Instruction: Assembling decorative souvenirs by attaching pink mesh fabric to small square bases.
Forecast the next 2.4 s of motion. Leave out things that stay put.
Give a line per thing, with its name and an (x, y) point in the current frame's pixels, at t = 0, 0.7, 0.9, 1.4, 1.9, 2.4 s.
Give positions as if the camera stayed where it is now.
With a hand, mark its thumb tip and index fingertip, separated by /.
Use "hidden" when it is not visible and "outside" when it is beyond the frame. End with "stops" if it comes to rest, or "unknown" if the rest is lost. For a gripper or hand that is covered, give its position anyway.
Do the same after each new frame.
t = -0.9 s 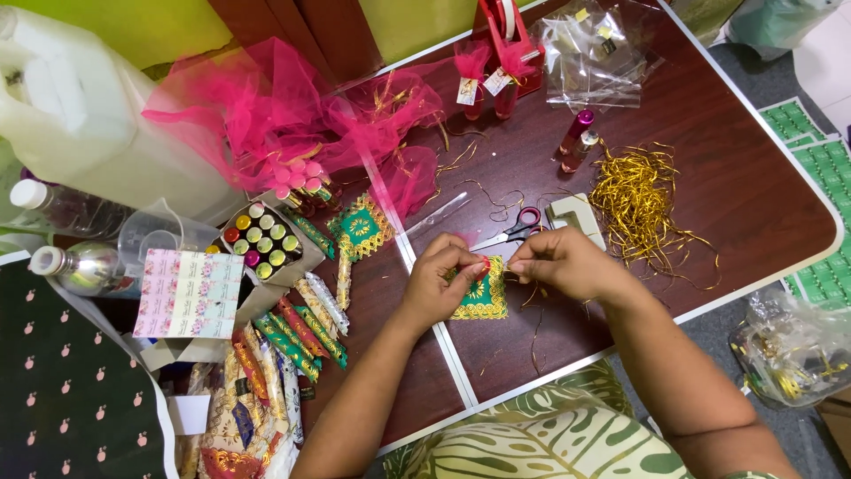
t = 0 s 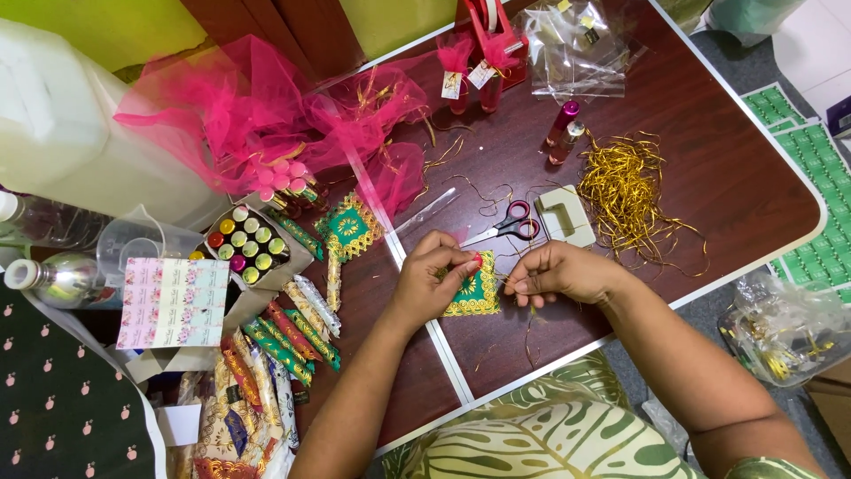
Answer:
thin gold twist tie: (511, 285) (522, 296) (525, 298) (528, 300) stops
right hand: (515, 292)/(507, 291) (519, 293)/(512, 300) (522, 294)/(515, 300) (526, 294)/(519, 301) stops

